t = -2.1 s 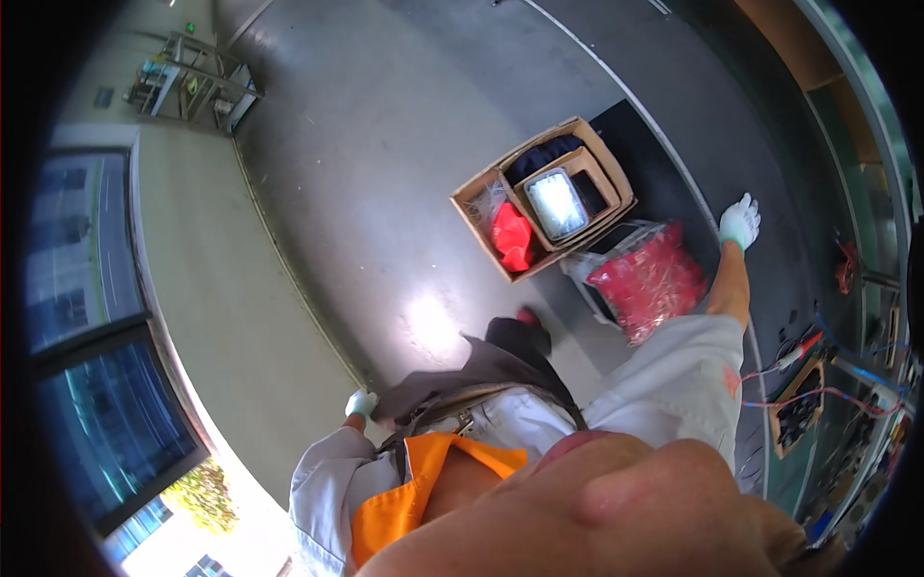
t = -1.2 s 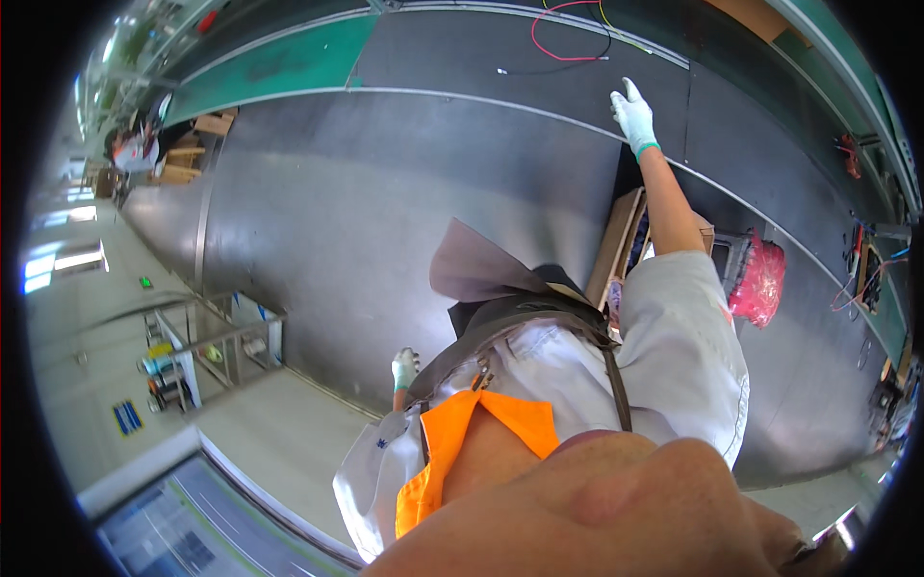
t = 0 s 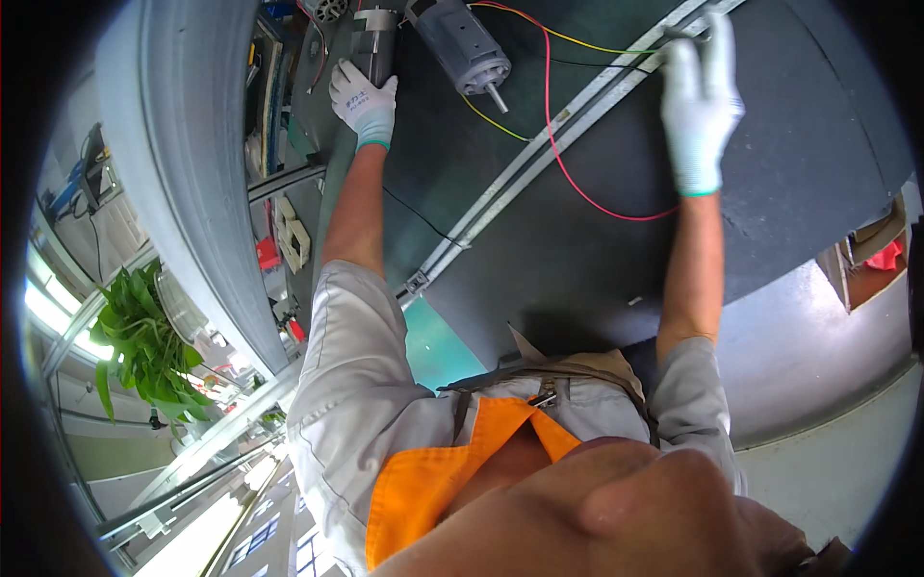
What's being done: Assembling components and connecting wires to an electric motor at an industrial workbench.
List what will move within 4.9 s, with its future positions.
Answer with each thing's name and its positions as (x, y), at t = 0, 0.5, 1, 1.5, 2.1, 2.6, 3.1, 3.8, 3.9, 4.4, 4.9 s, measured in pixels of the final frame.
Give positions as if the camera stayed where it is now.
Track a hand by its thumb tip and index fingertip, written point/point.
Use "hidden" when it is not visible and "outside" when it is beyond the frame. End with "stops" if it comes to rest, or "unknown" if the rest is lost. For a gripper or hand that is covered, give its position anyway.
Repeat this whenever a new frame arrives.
grey electric motor with wires: (375, 43) (382, 61) (378, 117) (378, 129) (377, 139) (329, 135) (349, 140) (308, 121) (314, 126) stops
grey electric motor with wires: (462, 46) (462, 46) (462, 46) (462, 46) (462, 46) (462, 46) (462, 46) (462, 46) (462, 46) (409, 112) (367, 125)
left hand: (394, 78)/(340, 60) (379, 83)/(342, 84) (371, 131)/(341, 137) (385, 142)/(342, 139) (361, 139)/(341, 142) (315, 175)/(319, 169) (380, 159)/(335, 164) (327, 129)/(300, 144) (358, 139)/(335, 136) (450, 136)/(407, 126) (414, 153)/(375, 139)
right hand: (681, 43)/(709, 11) (751, 60)/(776, 46) (750, 58)/(773, 45) (651, 5)/outside (425, 7)/(417, 5) (331, 185)/(306, 181) (521, 129)/(521, 91) (536, 134)/(523, 101) (543, 136)/(529, 101) (556, 131)/(544, 99) (559, 126)/(551, 97)

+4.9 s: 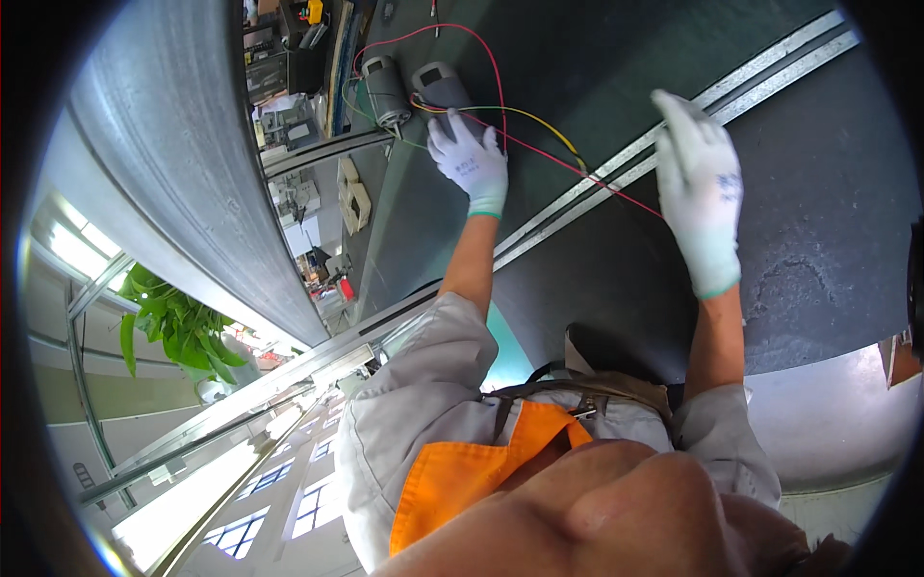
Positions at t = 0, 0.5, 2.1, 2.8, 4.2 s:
grey electric motor with wires: (442, 97) (388, 61) (400, 65) (400, 65) (446, 87)
left hand: (491, 133)/(449, 113) (426, 65)/(387, 56) (434, 114)/(420, 113) (633, 315)/(622, 281) (438, 115)/(416, 109)
right hand: (666, 136)/(660, 99) (853, 244)/(860, 209) (847, 254)/(861, 229) (779, 306)/(802, 277) (763, 295)/(804, 286)

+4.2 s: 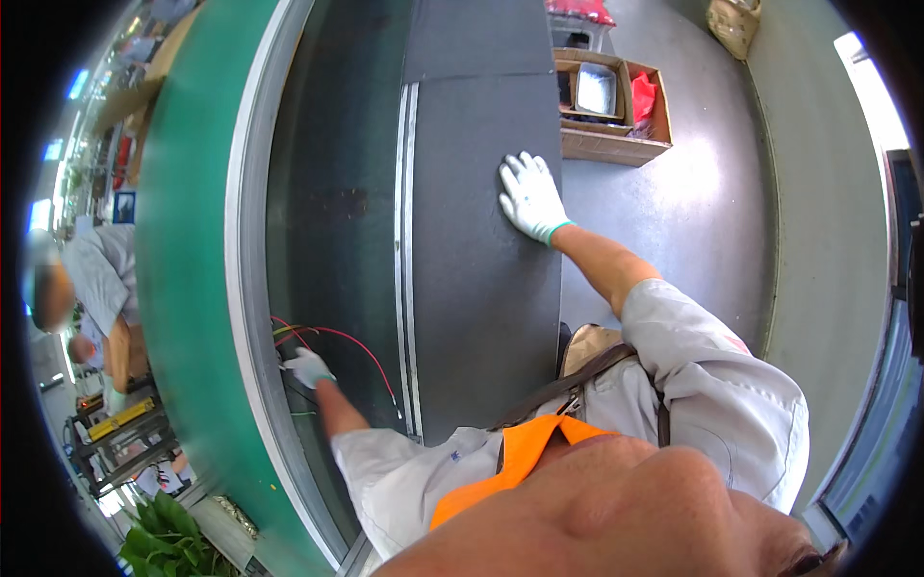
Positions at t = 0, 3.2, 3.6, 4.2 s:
left hand: (295, 352)/(279, 360) outside outside outside
right hand: (500, 197)/(502, 167) outside outside outside

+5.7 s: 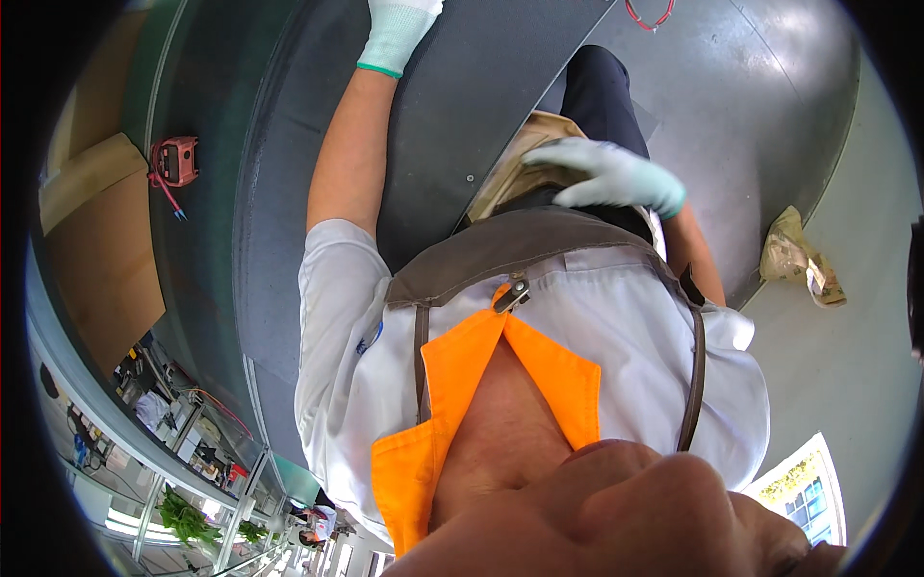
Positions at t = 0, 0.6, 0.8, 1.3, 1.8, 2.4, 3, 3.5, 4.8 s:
right hand: (563, 187)/(538, 148) (684, 127)/(679, 116) (668, 128)/(660, 117) (624, 41)/(622, 41) (660, 91)/(657, 100) outside outside outside unknown

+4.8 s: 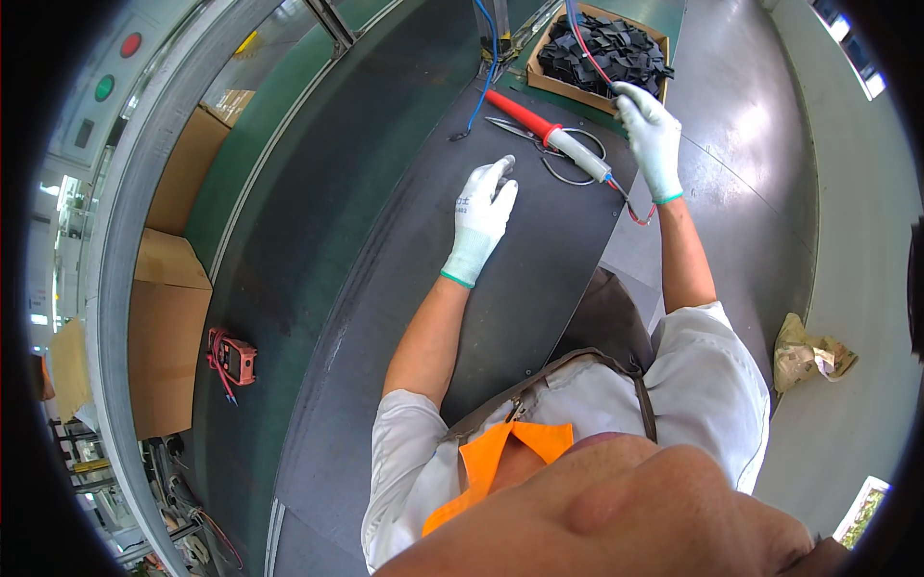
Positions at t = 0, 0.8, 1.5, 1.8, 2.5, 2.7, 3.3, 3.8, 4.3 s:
small flat black piece: (615, 104) (626, 57) (706, 296) (655, 297) hidden hidden hidden hidden hidden
left hand: (513, 186)/(510, 159) (515, 181)/(514, 156) (518, 178)/(516, 155) (500, 183)/(497, 161) (512, 178)/(512, 154) (511, 178)/(511, 156) (501, 170)/(501, 151) (458, 157)/(438, 136) (465, 155)/(443, 136)
right hand: (626, 98)/(622, 83) (628, 59)/(627, 50) (732, 289)/(729, 319) (659, 296)/(652, 314) (599, 113)/(588, 101) (638, 58)/(637, 45) (542, 82)/(519, 63) (445, 132)/(430, 127) (448, 132)/(432, 127)

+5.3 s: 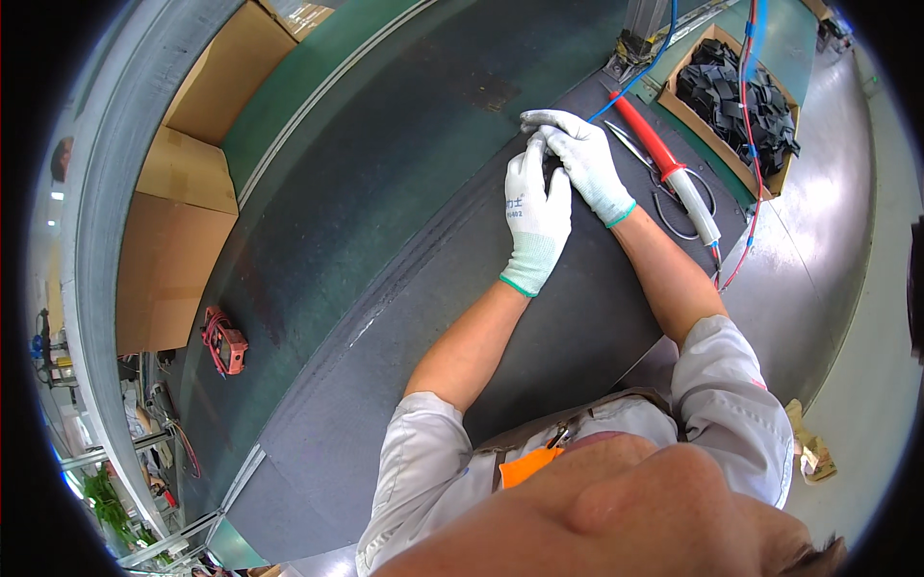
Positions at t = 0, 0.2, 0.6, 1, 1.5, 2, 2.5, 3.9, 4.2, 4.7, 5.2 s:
blue cable with black clip: (641, 74) (646, 75) (644, 74) (649, 68) (650, 68) (651, 68) (651, 67) (651, 66) (652, 70) (652, 70) (655, 60)
right hand: (547, 133)/(527, 119) (550, 134)/(530, 119) (546, 133)/(528, 118) (547, 131)/(528, 118) (549, 131)/(530, 118) (550, 130)/(531, 117) (552, 132)/(533, 118) (556, 129)/(537, 114) (556, 129)/(538, 114) (554, 130)/(536, 115) (556, 107)/(542, 88)

